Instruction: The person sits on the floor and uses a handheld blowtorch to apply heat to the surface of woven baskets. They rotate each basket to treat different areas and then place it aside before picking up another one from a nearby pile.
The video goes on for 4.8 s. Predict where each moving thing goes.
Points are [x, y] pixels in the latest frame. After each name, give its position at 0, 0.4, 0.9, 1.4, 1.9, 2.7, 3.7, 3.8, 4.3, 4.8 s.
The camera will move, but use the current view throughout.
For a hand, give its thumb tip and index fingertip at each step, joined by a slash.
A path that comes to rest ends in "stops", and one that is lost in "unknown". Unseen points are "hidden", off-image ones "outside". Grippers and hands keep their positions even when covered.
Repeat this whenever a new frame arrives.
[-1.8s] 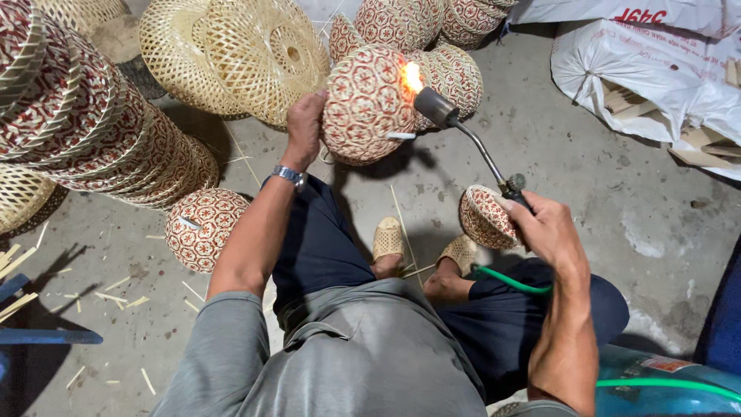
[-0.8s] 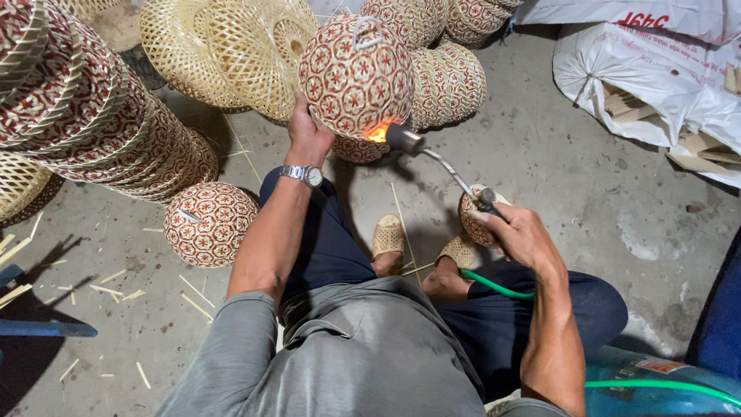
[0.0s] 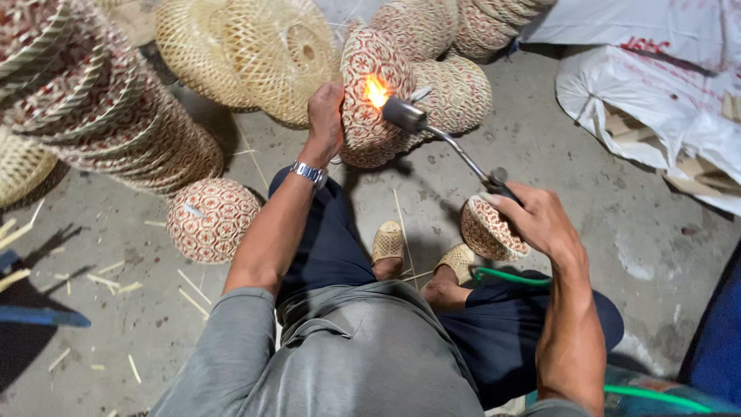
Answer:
gas blowtorch: [461, 155] [537, 136] [495, 129] [491, 135] [493, 137] [504, 135] [598, 136] [597, 137] [582, 142] [567, 143]
red-patterned woven basket: [376, 90] [281, 97] [186, 195] [202, 213] stops
red-patterned woven basket: [492, 228] [492, 228] [492, 228] [492, 228] [492, 228] [492, 228] [497, 234] [494, 236] [427, 213] [391, 218]
left hand: [341, 81]/[349, 89] [232, 123]/[235, 113] [162, 236]/[162, 224] [163, 246]/[164, 246] [198, 187]/[195, 188] [231, 199]/[182, 184] [479, 251]/[498, 227] [482, 258]/[506, 237] [427, 241]/[439, 226] [376, 236]/[368, 234]
right hand: [497, 195]/[508, 204] [540, 183]/[539, 206] [504, 178]/[508, 200] [503, 184]/[507, 203] [503, 185]/[509, 205] [510, 181]/[516, 203] [579, 182]/[572, 193] [580, 184]/[572, 195] [569, 189]/[565, 199] [554, 192]/[552, 205]

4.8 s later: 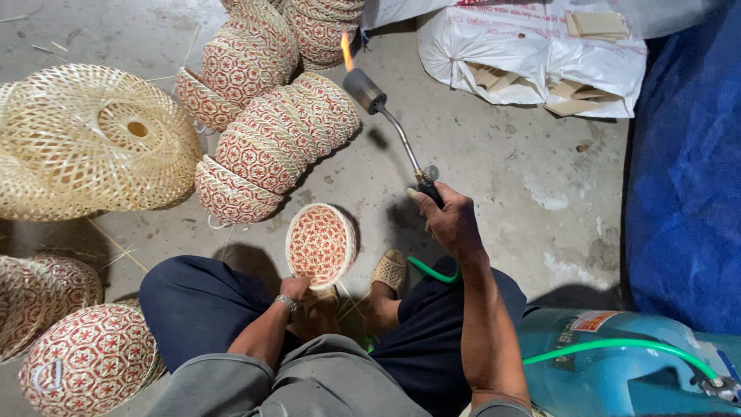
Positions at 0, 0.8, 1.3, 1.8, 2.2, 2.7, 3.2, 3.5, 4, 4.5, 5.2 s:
gas blowtorch: [404, 141] [389, 162] [352, 169] [365, 161] [357, 150] [353, 169] [343, 170] [340, 185] [345, 155] [353, 140] [373, 135]
red-patterned woven basket: [320, 244] [261, 136] [213, 120] [244, 131] [272, 142] [278, 141] [271, 132] [260, 123] [266, 136] [273, 154] [329, 226]
left hand: [305, 275]/[297, 276] [260, 184]/[249, 173] [219, 175]/[202, 158] [231, 181]/[219, 163] [254, 187]/[249, 173] [259, 188]/[252, 171] [255, 185]/[239, 162] [246, 180]/[218, 155] [253, 186]/[238, 166] [262, 207]/[245, 182] [281, 220]/[258, 187]
right hand: [412, 193]/[419, 203] [408, 210]/[417, 221] [378, 214]/[390, 213] [386, 206]/[402, 217] [376, 196]/[392, 205] [369, 205]/[387, 205] [363, 206]/[383, 207] [366, 220]/[390, 218] [365, 201]/[385, 200] [368, 197]/[381, 200] [381, 197]/[396, 198]

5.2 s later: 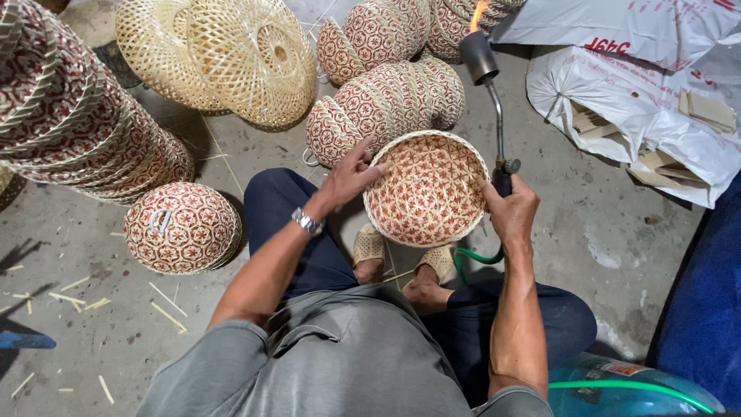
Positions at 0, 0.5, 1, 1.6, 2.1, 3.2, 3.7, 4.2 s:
gas blowtorch: [499, 122] [463, 156] [427, 174] [426, 181] [451, 160] [464, 140] [424, 143] [442, 144]
red-patterned woven basket: [426, 189] [400, 130] [383, 105] [348, 83] [348, 84] [386, 121] [402, 123] [399, 144]
left hand: [382, 170]/[369, 135] [359, 148]/[361, 140] [350, 141]/[329, 119] [326, 129]/[309, 119] [320, 124]/[313, 115] [340, 118]/[337, 109] [354, 121]/[341, 101] [363, 150]/[359, 136]
right hand: [482, 180]/[494, 186] [478, 198]/[482, 206] [442, 210]/[456, 214] [447, 220]/[454, 217] [468, 204]/[476, 212] [479, 180]/[492, 190] [442, 179]/[450, 175] [452, 182]/[468, 186]

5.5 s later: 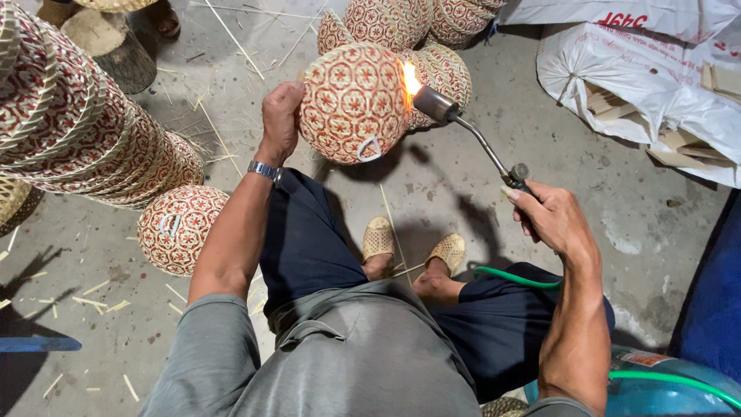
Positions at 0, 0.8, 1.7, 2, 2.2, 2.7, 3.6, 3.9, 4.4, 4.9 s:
gas blowtorch: [482, 147] [459, 147] [453, 160] [448, 158] [460, 150] [476, 136] [451, 153] [438, 162] [437, 162] [478, 154]
red-patterned woven basket: [354, 103] [343, 84] [339, 69] [343, 66] [347, 73] [367, 105] [374, 82] [353, 82] [341, 81] [345, 72]
left hand: [298, 86]/[308, 91] [282, 89]/[304, 79] [279, 77]/[295, 70] [291, 73]/[303, 89] [297, 75]/[305, 86] [336, 107]/[337, 105] [340, 100]/[350, 95] [312, 92]/[322, 80] [295, 101]/[308, 84] [279, 81]/[291, 64]
right hand: [510, 189]/[517, 213] [492, 196]/[495, 217] [481, 206]/[484, 226] [479, 203]/[485, 224] [488, 200]/[491, 221] [499, 177]/[507, 204] [478, 196]/[486, 215] [468, 203]/[478, 218] [471, 204]/[478, 221] [509, 199]/[508, 219]

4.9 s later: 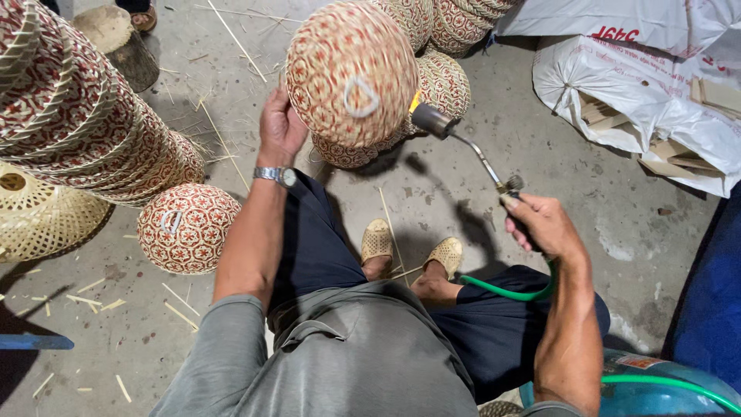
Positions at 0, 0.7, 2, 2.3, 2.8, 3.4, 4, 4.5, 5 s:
gas blowtorch: [479, 156] [467, 133] [489, 118] [490, 142] [492, 132] [476, 122] [474, 124] [494, 114] [522, 105]
red-patterned woven basket: [351, 75] [380, 101] [368, 114] [348, 78] [297, 67] [166, 201] [174, 214] stops
left hand: [286, 82]/[299, 66] [352, 81]/[360, 83] [313, 90]/[325, 105] [288, 88]/[307, 76] [240, 89]/[247, 78] [141, 242]/[141, 232] [142, 244]/[116, 259] [179, 197]/[164, 188] [193, 181]/[164, 165]
right hand: [509, 201]/[508, 221] [498, 172]/[507, 197] [520, 157]/[526, 182] [518, 180]/[520, 202] [503, 172]/[504, 192] [490, 166]/[493, 184] [489, 172]/[492, 190] [504, 165]/[506, 183] [525, 150]/[524, 171]

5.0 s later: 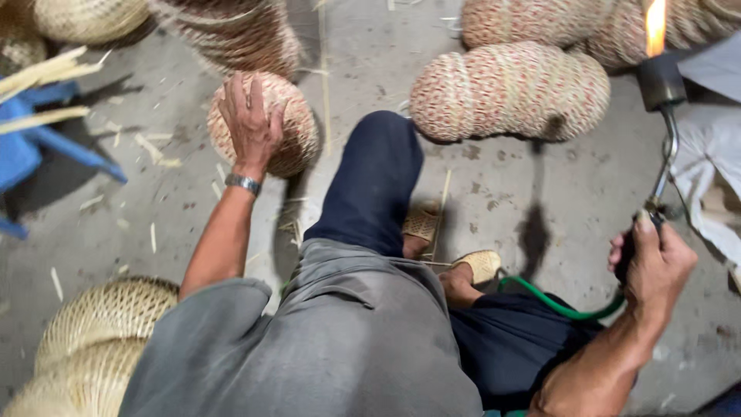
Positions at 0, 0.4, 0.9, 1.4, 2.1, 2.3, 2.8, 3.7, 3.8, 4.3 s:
gas blowtorch: [667, 168] [684, 172] [671, 173] [643, 178] [562, 172] [557, 175] [608, 203] [561, 208] [560, 206] [588, 208]
red-patterned woven basket: [441, 97] [455, 96] [426, 100] [460, 169] [500, 209] [508, 216] [521, 121] [493, 64] stops
small red-patterned woven basket: hidden hidden hidden hidden [557, 281] [545, 283] [648, 270] stops
left hand: [282, 106]/[264, 78] [464, 106]/[464, 78] [438, 126]/[434, 122] [467, 158]/[453, 156] [499, 204]/[492, 214] [494, 207]/[481, 217] [480, 113]/[476, 122] [431, 34]/[448, 32] [427, 32]/[445, 30] [421, 14]/[438, 15]
right hand: [644, 217]/[628, 236] [640, 217]/[629, 234] [630, 217]/[623, 229] [603, 220]/[601, 234] [512, 213]/[546, 223] [540, 216]/[546, 227] [598, 257]/[586, 278] [575, 265]/[573, 284] [571, 262]/[576, 279] [595, 262]/[591, 291]

